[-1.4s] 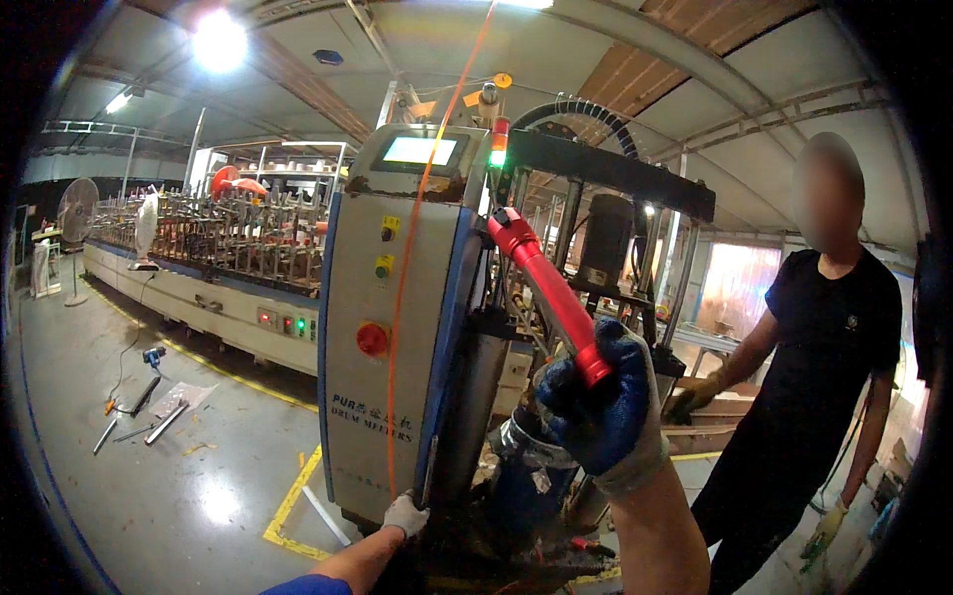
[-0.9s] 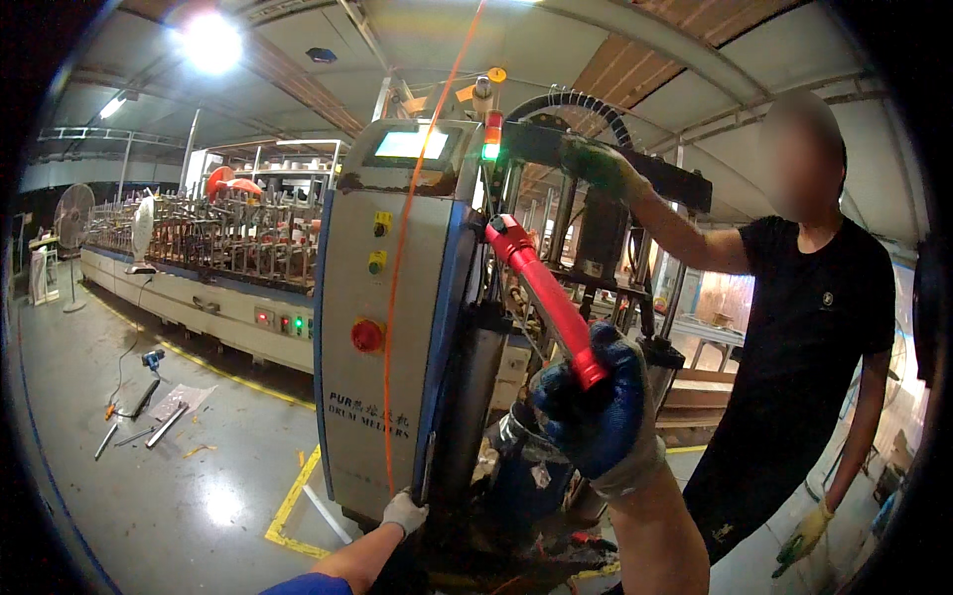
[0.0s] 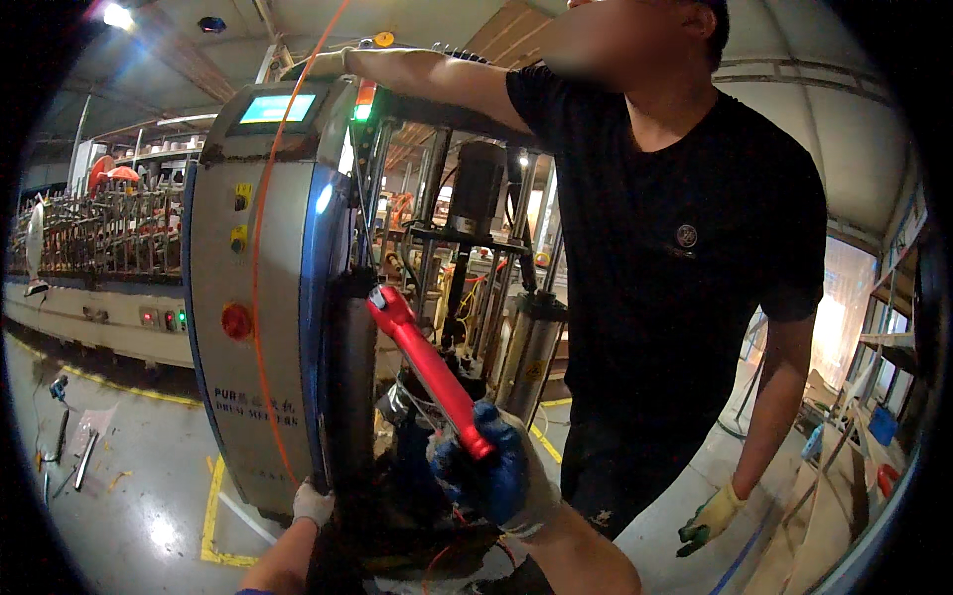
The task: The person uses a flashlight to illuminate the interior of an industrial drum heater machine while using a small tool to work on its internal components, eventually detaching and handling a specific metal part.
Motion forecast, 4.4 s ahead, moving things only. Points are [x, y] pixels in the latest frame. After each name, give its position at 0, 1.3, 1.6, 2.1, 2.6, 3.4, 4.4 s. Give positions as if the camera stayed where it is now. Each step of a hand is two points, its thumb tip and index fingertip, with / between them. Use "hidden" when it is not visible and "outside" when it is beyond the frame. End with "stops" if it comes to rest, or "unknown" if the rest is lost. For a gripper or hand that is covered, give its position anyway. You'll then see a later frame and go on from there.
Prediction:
red flashlight: [429, 372] [426, 479] [428, 472] [418, 465] [421, 469] [414, 459] [403, 553]
small screwdriver: hidden hidden [446, 513] [456, 408] [446, 386] [463, 392] [424, 556]
left hand: [330, 492]/[314, 477] [430, 469]/[437, 476] [432, 464]/[437, 471] [429, 462]/[432, 470] [430, 468]/[435, 472] [422, 454]/[427, 465] [403, 538]/[413, 554]
right hand: [480, 409]/[442, 421] [438, 522]/[437, 515] [447, 518]/[454, 510] [459, 423]/[465, 413] [450, 392]/[443, 380] [464, 397]/[467, 391] [411, 553]/[413, 552]

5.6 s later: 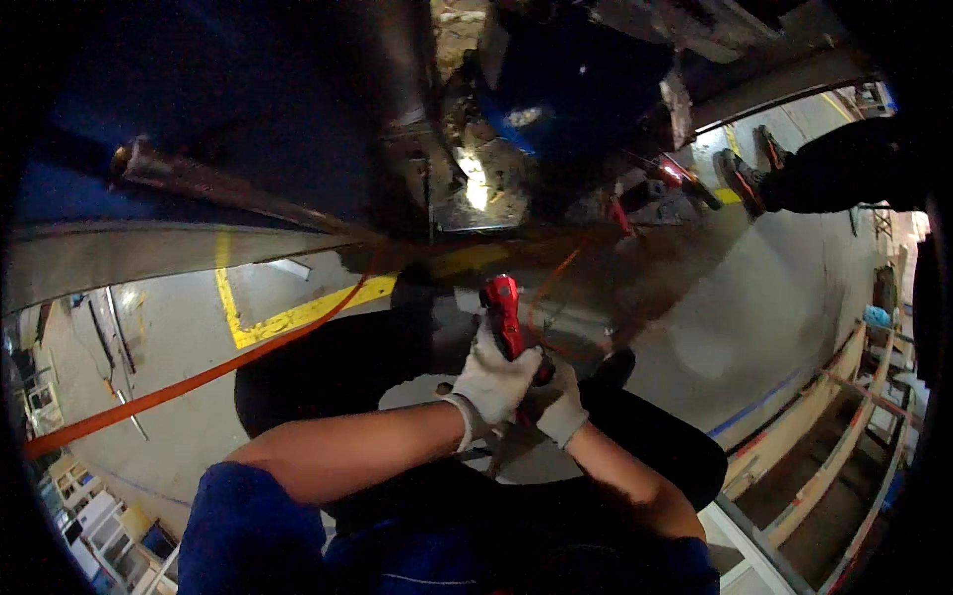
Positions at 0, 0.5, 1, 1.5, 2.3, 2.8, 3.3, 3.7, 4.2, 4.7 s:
red flashlight: [506, 320] [531, 258] [206, 250] [87, 429] hidden hidden hidden hidden hidden hidden
small screwdriver: hidden hidden [528, 412] [559, 415] [580, 418] [583, 433] [573, 449] [568, 433] [584, 442] hidden
left hand: [539, 347]/[509, 319] [533, 311]/[513, 257] [233, 334]/[175, 221] [82, 468]/[76, 370] unknown
right hand: [509, 385]/[513, 358] [499, 368]/[517, 320] [469, 421]/[477, 399] [507, 423]/[511, 403] [537, 430]/[537, 416] [536, 447]/[530, 433] [534, 475]/[532, 447] [532, 454]/[529, 433] [544, 469]/[542, 439] [549, 450]/[545, 437]

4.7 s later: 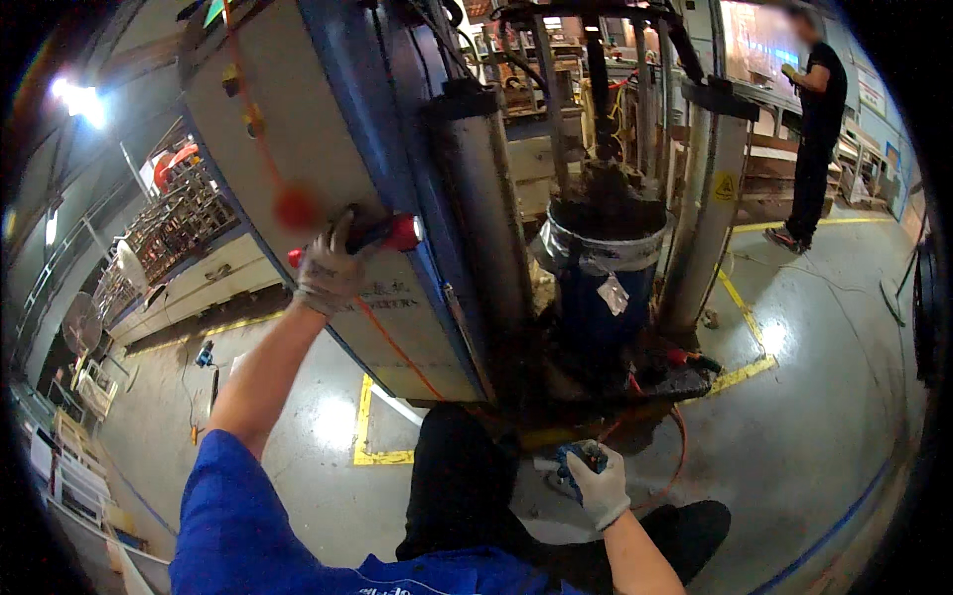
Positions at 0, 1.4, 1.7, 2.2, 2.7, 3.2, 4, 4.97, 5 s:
red flashlight: [357, 242] [377, 261] [389, 263] [398, 271] [401, 268] [414, 284] stops
small screwdriver: hidden [595, 453] [595, 451] [591, 457] [593, 455] [658, 441] [677, 399] [687, 372] [685, 375]
left hand: [365, 257]/[376, 231] [373, 292]/[351, 257] [392, 302]/[366, 268] [419, 307]/[382, 267] [425, 307]/[380, 269] [526, 437]/[531, 406] [614, 449]/[624, 429] [633, 412]/[635, 384] [636, 410]/[637, 382]
right hand: [572, 458]/[572, 459] [569, 458]/[570, 461] [567, 457]/[570, 456] [566, 459]/[569, 460] [566, 459]/[571, 457] [642, 430]/[629, 440] [653, 404]/[665, 405] [662, 387]/[670, 379] [662, 390]/[669, 381]

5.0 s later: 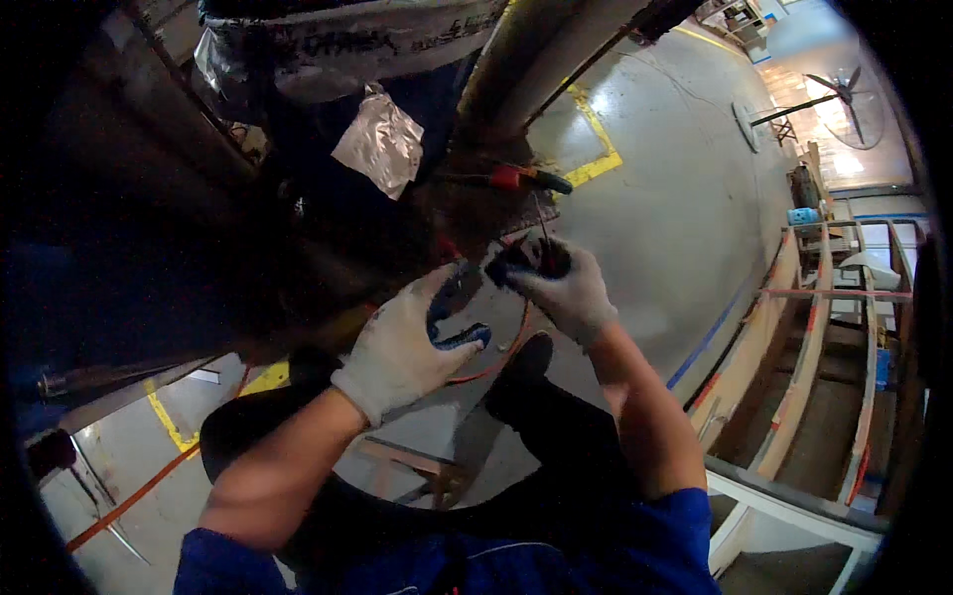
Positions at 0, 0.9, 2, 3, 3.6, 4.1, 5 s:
small screwdriver: [546, 247] [682, 406] [681, 416] [645, 358] [616, 408] [620, 429] [602, 432]
dark metal block with hole: [508, 268] [597, 428] [616, 420] [545, 330] [513, 311] [491, 306] [463, 284]
left hand: [479, 350]/[463, 282] [577, 486]/[585, 391] [600, 475]/[607, 401] [464, 339]/[575, 332] [419, 321]/[545, 299] [402, 301]/[503, 295] [383, 322]/[546, 286]
right hand: [509, 280]/[514, 252] [611, 482]/[615, 386] [611, 462]/[639, 384] [630, 401]/[643, 364] [612, 444]/[636, 417] [611, 459]/[647, 435] [595, 460]/[634, 440]

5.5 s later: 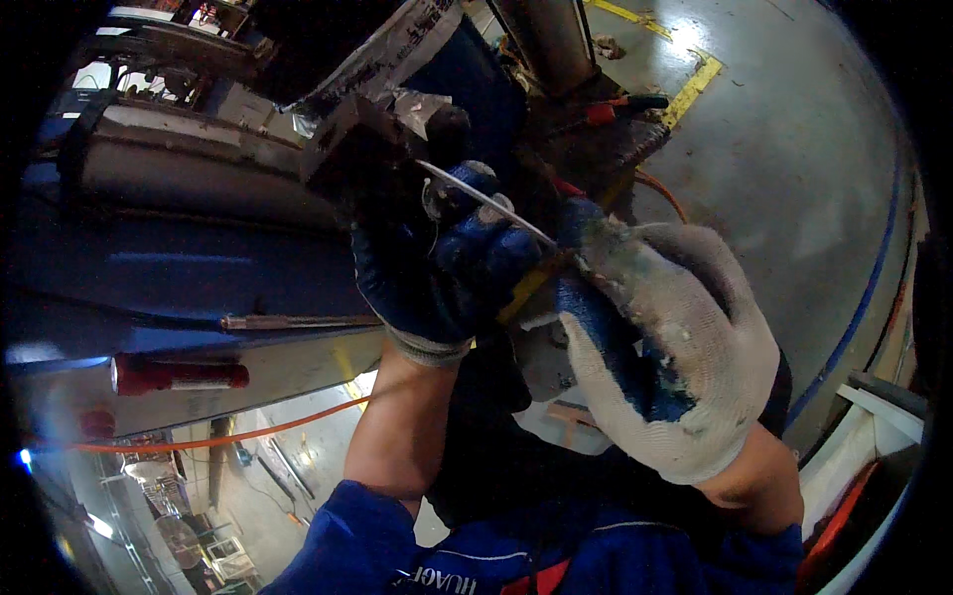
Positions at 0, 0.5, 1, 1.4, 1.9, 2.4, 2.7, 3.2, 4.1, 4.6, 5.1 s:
small screwdriver: [552, 245] [559, 230] [693, 176] [662, 231] [608, 170] hidden hidden hidden hidden hidden hidden
dark metal block with hole: [362, 156] [396, 163] [363, 188] [349, 259] [301, 282] [406, 271] [428, 234] [427, 211] [435, 189] [387, 109] [365, 56]
left hand: [354, 204]/[443, 166] [371, 216]/[470, 154] [341, 206]/[396, 157] [337, 285]/[390, 245] [363, 303]/[407, 270] [393, 265]/[437, 225] [400, 242]/[449, 204] [390, 219]/[439, 188] [399, 199]/[443, 169] [341, 145]/[411, 95] [341, 82]/[380, 56]
right hand: [586, 316]/[606, 249] [589, 301]/[599, 226] [701, 195]/[704, 179] [653, 240]/[659, 232] [598, 174]/[616, 156] [632, 157]/[651, 151] [635, 154]/[654, 153] [628, 143]/[649, 135] [665, 154]/[676, 146] [526, 82]/[511, 43] [340, 36]/[357, 18]

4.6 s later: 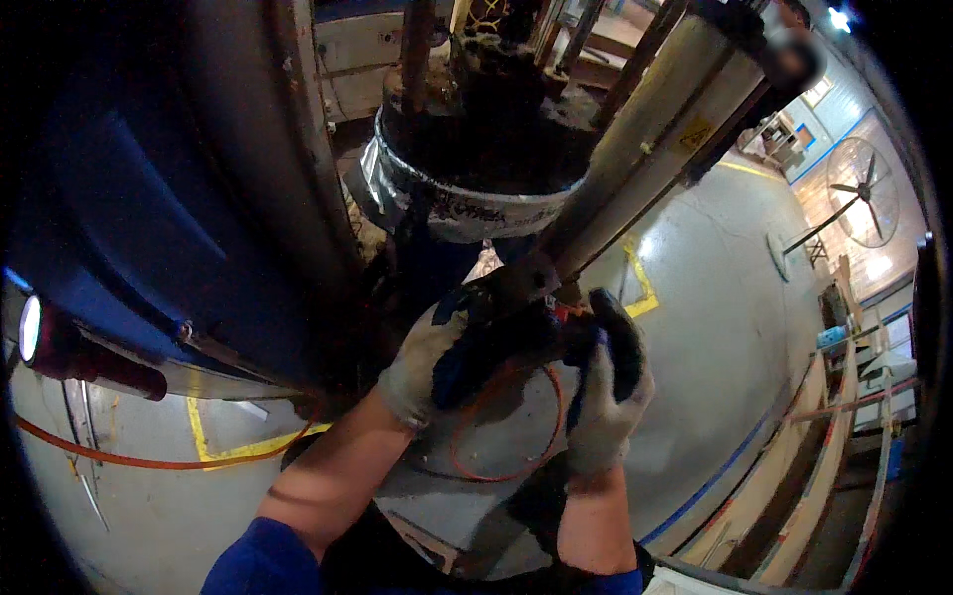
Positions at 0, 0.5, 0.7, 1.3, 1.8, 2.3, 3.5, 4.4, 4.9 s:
dark metal block with hole: [514, 297] [537, 239] [526, 164] [497, 147] [501, 156] [507, 161] [495, 162] hidden hidden
left hand: [473, 305]/[522, 286] [501, 236]/[529, 231] [497, 220]/[518, 212] [525, 280]/[508, 208] [517, 222]/[515, 199] [515, 223]/[518, 210] [506, 206]/[513, 201] [478, 209]/[478, 179] [129, 424]/[40, 382]
right hand: [595, 343]/[606, 308] [552, 217]/[562, 203] [550, 156]/[565, 148] [500, 135]/[538, 127] [522, 137]/[544, 130] [580, 203]/[585, 154] [526, 204]/[535, 161] [521, 187]/[544, 148] [529, 198]/[549, 172]

